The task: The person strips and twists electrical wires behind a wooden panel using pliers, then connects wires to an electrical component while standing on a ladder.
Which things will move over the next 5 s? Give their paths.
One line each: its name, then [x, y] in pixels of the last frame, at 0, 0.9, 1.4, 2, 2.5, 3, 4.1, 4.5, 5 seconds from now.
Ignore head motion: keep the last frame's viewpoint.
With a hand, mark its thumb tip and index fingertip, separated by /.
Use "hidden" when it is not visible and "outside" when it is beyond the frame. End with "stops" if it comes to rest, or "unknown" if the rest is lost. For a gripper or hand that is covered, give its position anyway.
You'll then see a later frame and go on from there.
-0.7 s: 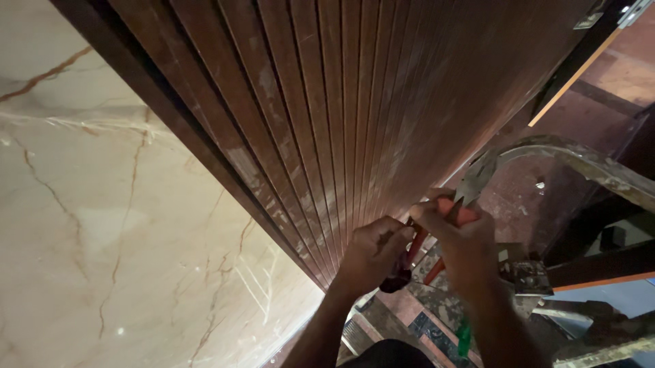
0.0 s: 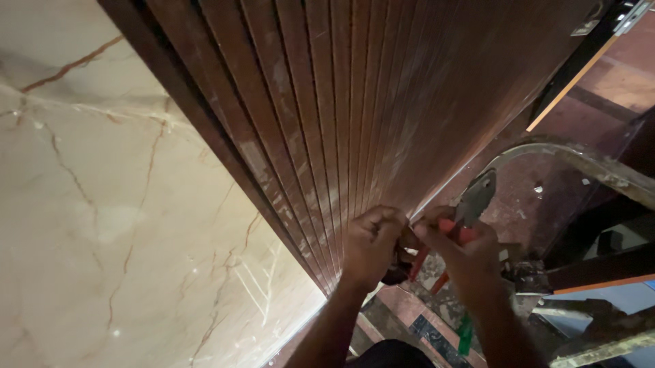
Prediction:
red-handled pliers: [462, 220] [472, 226] [477, 259] [448, 246] [428, 260] [421, 259] [433, 273] [449, 294] [450, 266]
round black electrical component with wires: [396, 272] [412, 269] [398, 269] [396, 272] [389, 277] [384, 279] [381, 278] [398, 318] [377, 278]
short black wire insulation sleeve: hidden hidden [364, 222] [370, 220] [349, 243] [340, 251] hidden hidden hidden
left hand: [394, 216]/[404, 221] [367, 211]/[394, 223] [382, 224]/[398, 243] [388, 227]/[399, 244] [380, 243]/[387, 253] [366, 246]/[373, 247] [317, 229]/[327, 231] [386, 265]/[404, 274] [367, 253]/[378, 257]
right hand: [421, 232]/[420, 224] [444, 241]/[448, 225] [456, 243]/[443, 246] [426, 243]/[419, 250] [405, 246]/[402, 252] [395, 252]/[393, 253] [415, 268]/[414, 281] [430, 283]/[420, 286] [441, 253]/[425, 248]

